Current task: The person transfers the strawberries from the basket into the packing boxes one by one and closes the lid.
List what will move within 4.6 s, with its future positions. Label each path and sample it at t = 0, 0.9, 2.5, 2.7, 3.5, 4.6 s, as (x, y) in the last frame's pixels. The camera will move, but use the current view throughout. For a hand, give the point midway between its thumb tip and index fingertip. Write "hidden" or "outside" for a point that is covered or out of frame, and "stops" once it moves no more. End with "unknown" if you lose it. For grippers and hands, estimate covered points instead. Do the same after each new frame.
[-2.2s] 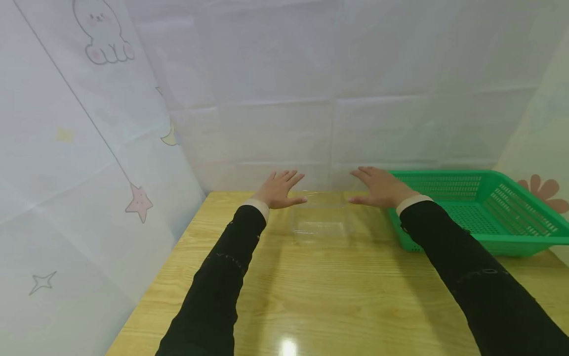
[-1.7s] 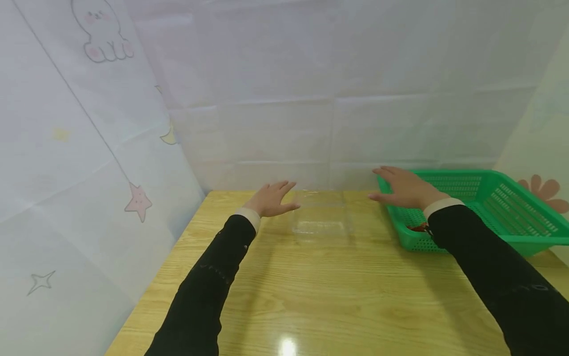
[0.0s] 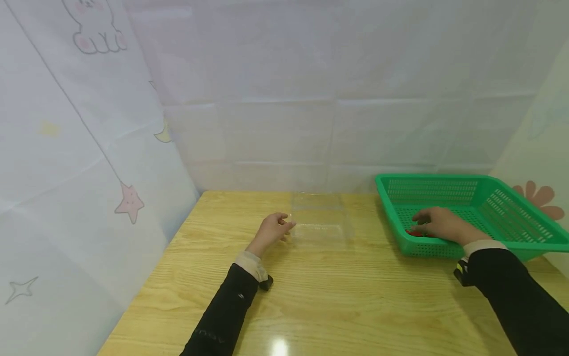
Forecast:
red strawberry with green top: hidden hidden hidden hidden (365, 198) (330, 232)
right hand: (418, 225) (419, 234) (422, 231) (424, 221) (368, 203) (334, 237)

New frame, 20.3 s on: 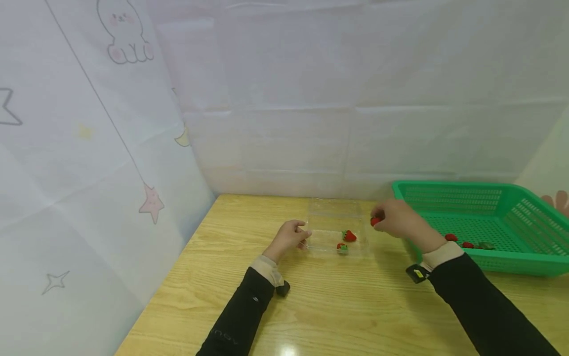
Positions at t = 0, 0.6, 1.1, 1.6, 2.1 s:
red strawberry with green top: (375, 222) (351, 236) (348, 240) hidden hidden
right hand: (380, 224) (359, 238) (359, 242) stops

